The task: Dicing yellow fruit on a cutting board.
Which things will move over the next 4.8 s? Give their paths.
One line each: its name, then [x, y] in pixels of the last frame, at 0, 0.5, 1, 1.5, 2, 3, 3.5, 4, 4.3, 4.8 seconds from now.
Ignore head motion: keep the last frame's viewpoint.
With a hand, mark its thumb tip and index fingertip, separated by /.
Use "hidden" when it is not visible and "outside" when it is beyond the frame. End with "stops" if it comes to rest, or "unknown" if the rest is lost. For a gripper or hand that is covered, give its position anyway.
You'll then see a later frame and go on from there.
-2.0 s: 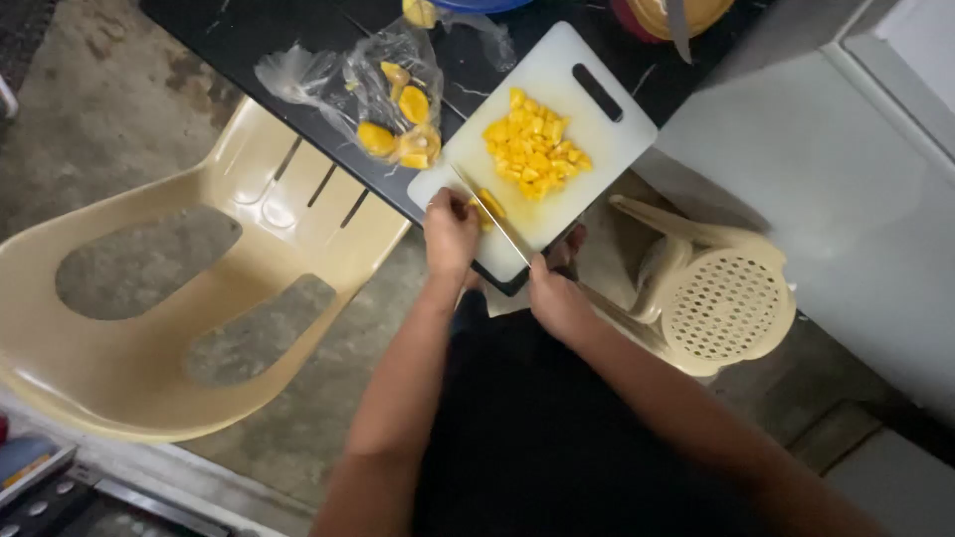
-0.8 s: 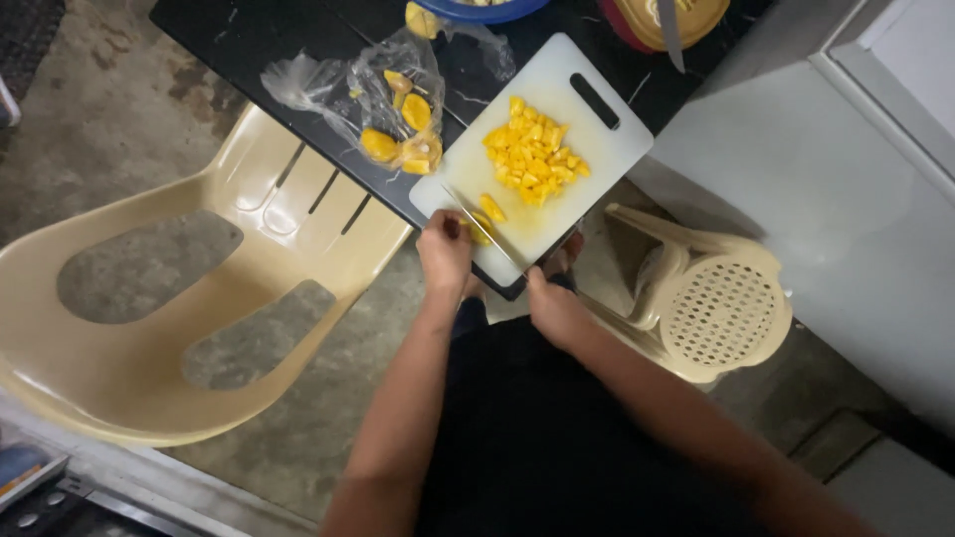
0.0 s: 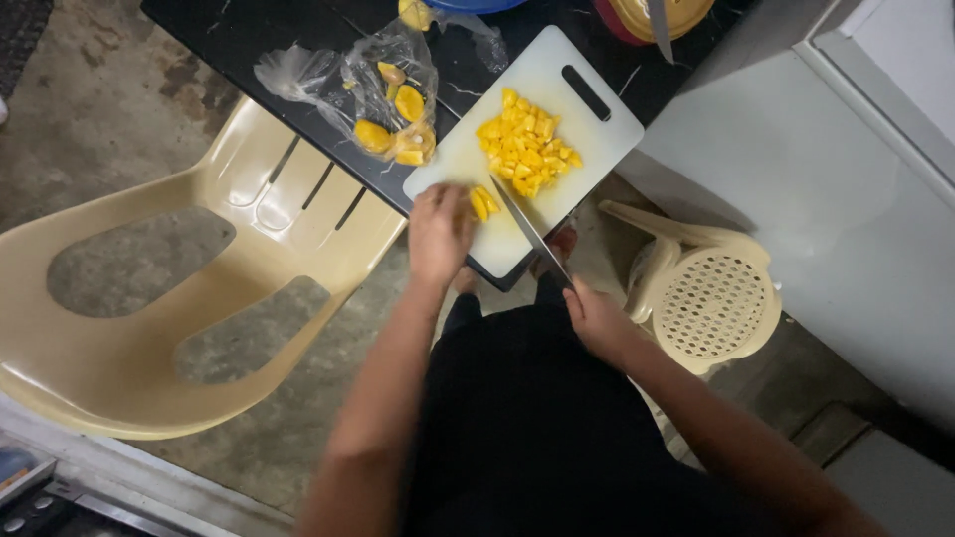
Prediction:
large chef's knife with black handle: [540, 246] [541, 249] [538, 239] [519, 240] [528, 242] [556, 219] [564, 220] stops
sliced yellow jackfruit piece: [477, 206] [483, 195] [484, 191] [480, 198] [490, 200] [510, 197] [508, 197] [512, 205] [514, 209] [514, 213]
left hand: [464, 216]/[462, 191] [481, 205]/[472, 186] [494, 195]/[476, 180] [479, 211]/[474, 190] [487, 214]/[486, 199] [497, 192]/[495, 173] [492, 191]/[491, 183] [494, 188]/[493, 179] [495, 176]/[490, 167] [493, 170]/[488, 164]
right hand: [566, 292]/[573, 295] [566, 297]/[574, 297] [562, 287]/[566, 276] [546, 290]/[552, 286] [551, 292]/[555, 287] [588, 257]/[593, 254] [596, 254]/[602, 246] [590, 242]/[596, 234] stops

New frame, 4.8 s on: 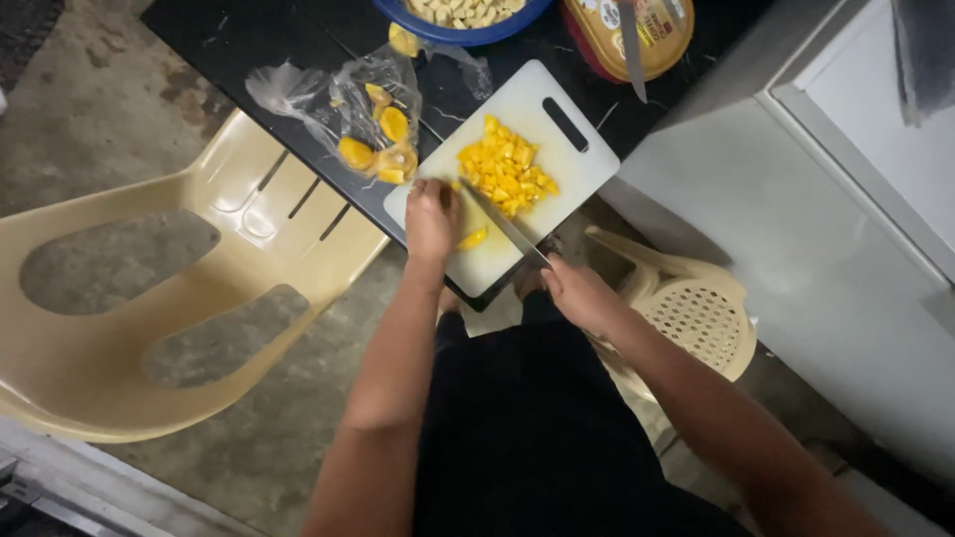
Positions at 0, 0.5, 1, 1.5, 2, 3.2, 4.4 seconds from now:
large chef's knife with black handle: [521, 242] [535, 256] [532, 271] [529, 265] [536, 241] [502, 282] [491, 261]
left hand: [452, 196]/[448, 191] [476, 249]/[474, 222] [474, 240]/[473, 222] [472, 234]/[468, 223] [465, 237]/[468, 223] [445, 243]/[437, 239] [454, 239]/[453, 233]
right hand: [543, 272]/[550, 268] [569, 298]/[572, 293] [560, 306]/[567, 303] [557, 299]/[564, 289] [560, 279]/[561, 264] [532, 326]/[536, 313] [524, 298]/[527, 292]

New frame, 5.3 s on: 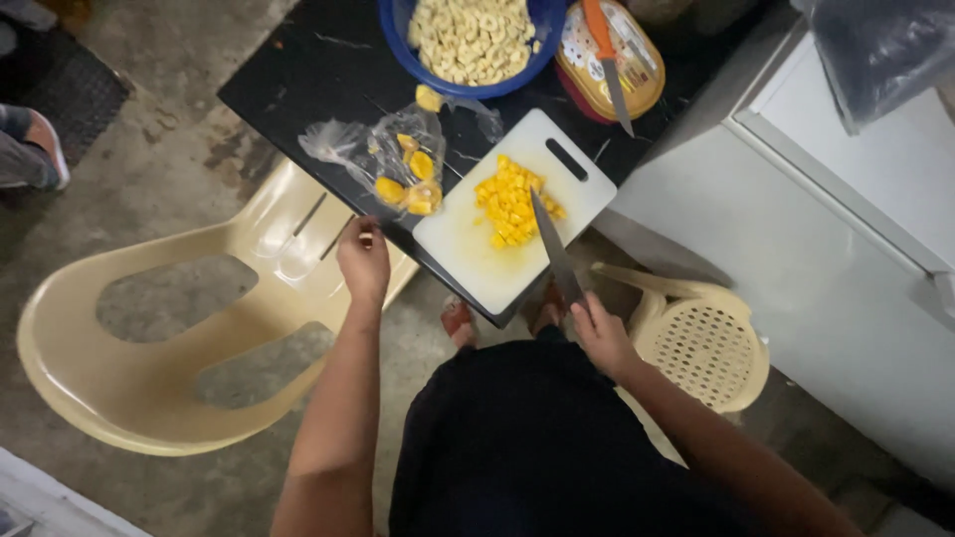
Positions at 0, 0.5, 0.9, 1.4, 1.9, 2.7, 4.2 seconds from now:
large chef's knife with black handle: [558, 257] [530, 288] [524, 287] [517, 287] [525, 284] [500, 148] [524, 178]
yellow jackfruit pod: [421, 164] [421, 164] [421, 164] [437, 134] [419, 125] [467, 260] [512, 424]
left hand: [374, 229]/[373, 221] [420, 181]/[413, 150] [413, 162]/[411, 149] [437, 155]/[452, 137] [434, 151]/[435, 136] [458, 237]/[468, 215] [497, 304]/[482, 270]
right hand: [576, 309]/[584, 298] [556, 336]/[557, 334] [553, 335]/[551, 323] [545, 339]/[547, 334] [555, 338]/[554, 328] [496, 254]/[507, 234] [522, 288]/[512, 267]

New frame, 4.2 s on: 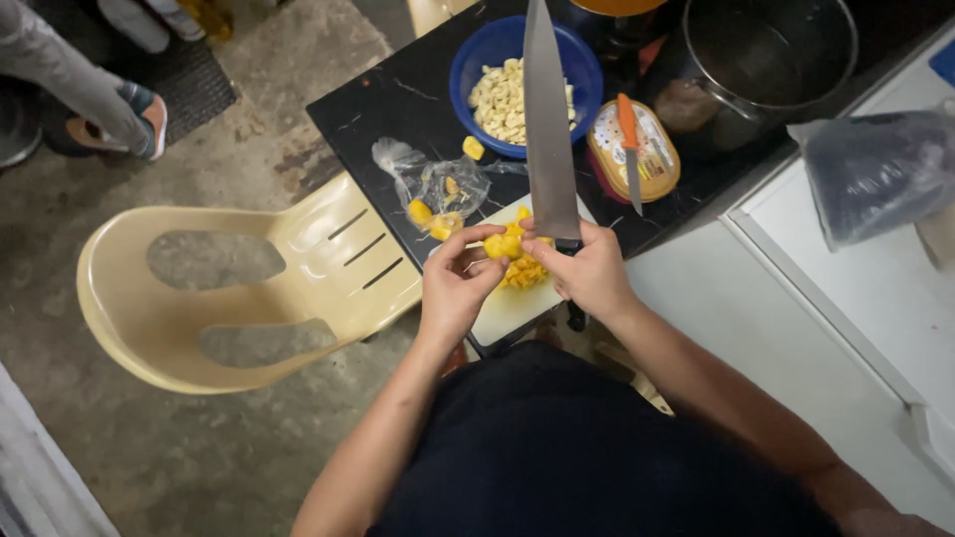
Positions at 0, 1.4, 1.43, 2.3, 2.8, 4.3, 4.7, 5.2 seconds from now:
large chef's knife with black handle: [552, 157] [390, 201] [383, 203] [458, 180] [464, 191] [455, 188] [463, 174] [478, 161]
yellow jackfruit pod: [501, 245] [269, 304] [267, 297] [380, 256] [387, 265] stops
left hand: [503, 264]/[499, 234] [364, 310]/[338, 291] [367, 305]/[342, 286] [438, 261]/[443, 242] [442, 254]/[451, 245] [447, 255]/[441, 244] [449, 253]/[441, 241] [446, 265]/[442, 240]
right hand: [528, 243]/[524, 229] [409, 253]/[406, 246] [406, 259]/[403, 252] [452, 267]/[449, 245] [458, 269]/[456, 246] [458, 277]/[459, 251] [462, 256]/[463, 238] [472, 241]/[464, 235]

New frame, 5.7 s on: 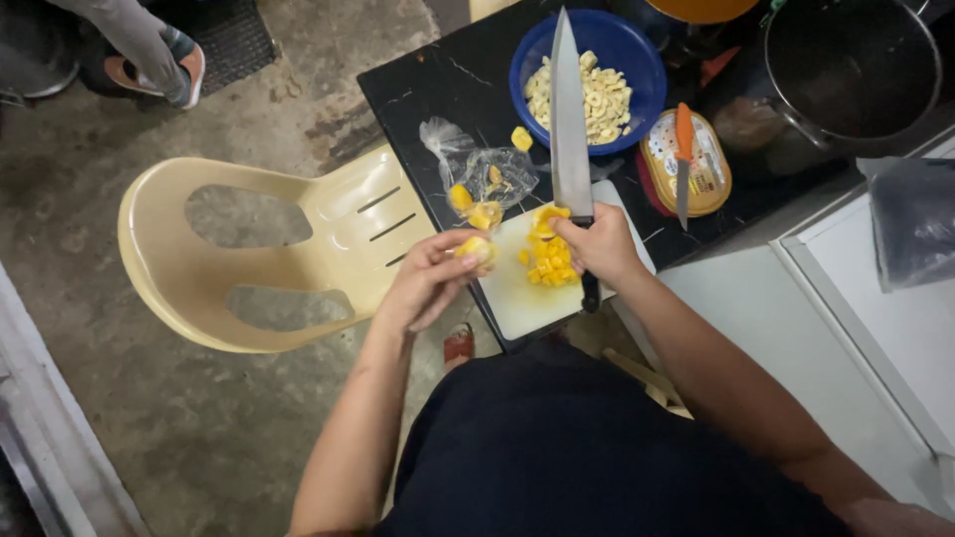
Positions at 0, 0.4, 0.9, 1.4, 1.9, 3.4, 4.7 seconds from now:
large chef's knife with black handle: [573, 161] [531, 237] [520, 219] [494, 214] [501, 216] [494, 228] [522, 318]
yellow jackfruit pod: [476, 251] [457, 263] [468, 260] [490, 249] [490, 249] [467, 280] [454, 256]
strip of yellow jackfruit flesh: [549, 221] [524, 273] [520, 273] hidden hidden [505, 272] [505, 272]
left hand: [473, 260]/[483, 239] [449, 271]/[460, 250] [464, 269]/[469, 253] [488, 259]/[493, 241] [491, 256]/[496, 248] [472, 279]/[480, 268] [452, 251]/[457, 246]
right hand: [550, 221]/[557, 230] [523, 274]/[533, 265] [514, 254]/[527, 240] [497, 260]/[513, 235] [498, 263]/[508, 245] [509, 256]/[499, 280] [515, 348]/[521, 371]

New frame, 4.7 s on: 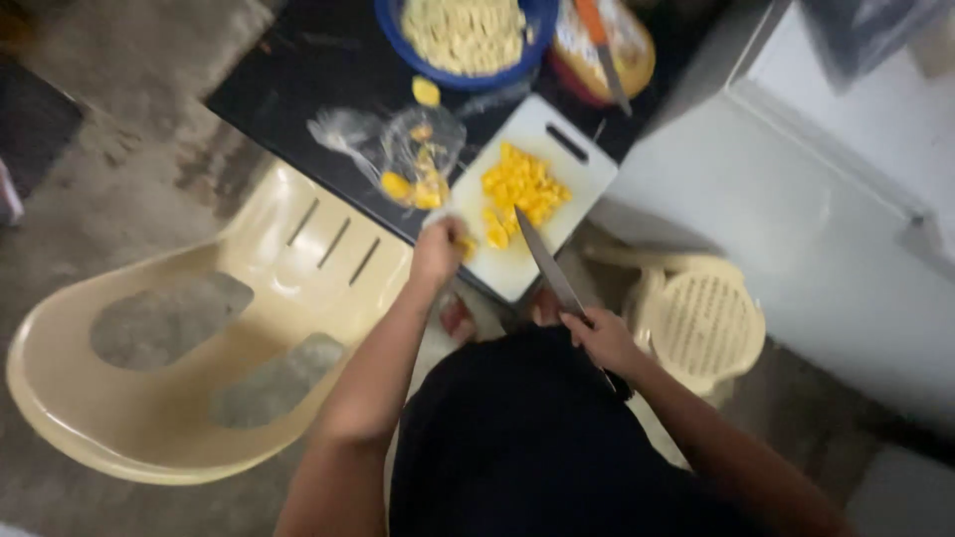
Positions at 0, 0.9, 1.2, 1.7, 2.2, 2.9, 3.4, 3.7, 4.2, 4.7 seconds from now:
large chef's knife with black handle: [560, 283] [532, 264] [552, 251] [549, 250] [570, 235] [520, 256] [531, 249] [525, 256] [543, 262] [580, 273]
yellow jackfruit pod: [464, 243] [469, 206] [483, 217] [506, 209] [506, 211] [502, 218] [504, 219] [505, 215] [508, 209] [528, 215]
left hand: [460, 240]/[463, 232] [453, 216]/[453, 208] [476, 212]/[475, 203] [497, 204]/[494, 201] [500, 205]/[493, 203] [502, 211]/[493, 209] [499, 211]/[489, 211] [494, 212]/[491, 212] [498, 206]/[494, 203] [514, 223]/[519, 204]
right hand: [566, 318]/[577, 336] [552, 296]/[557, 307] [570, 284]/[572, 300] [570, 288]/[568, 277] [594, 271]/[591, 271] [539, 297]/[540, 288] [551, 280]/[551, 283] [536, 295]/[539, 290] [559, 302]/[558, 295] [600, 312]/[607, 321]

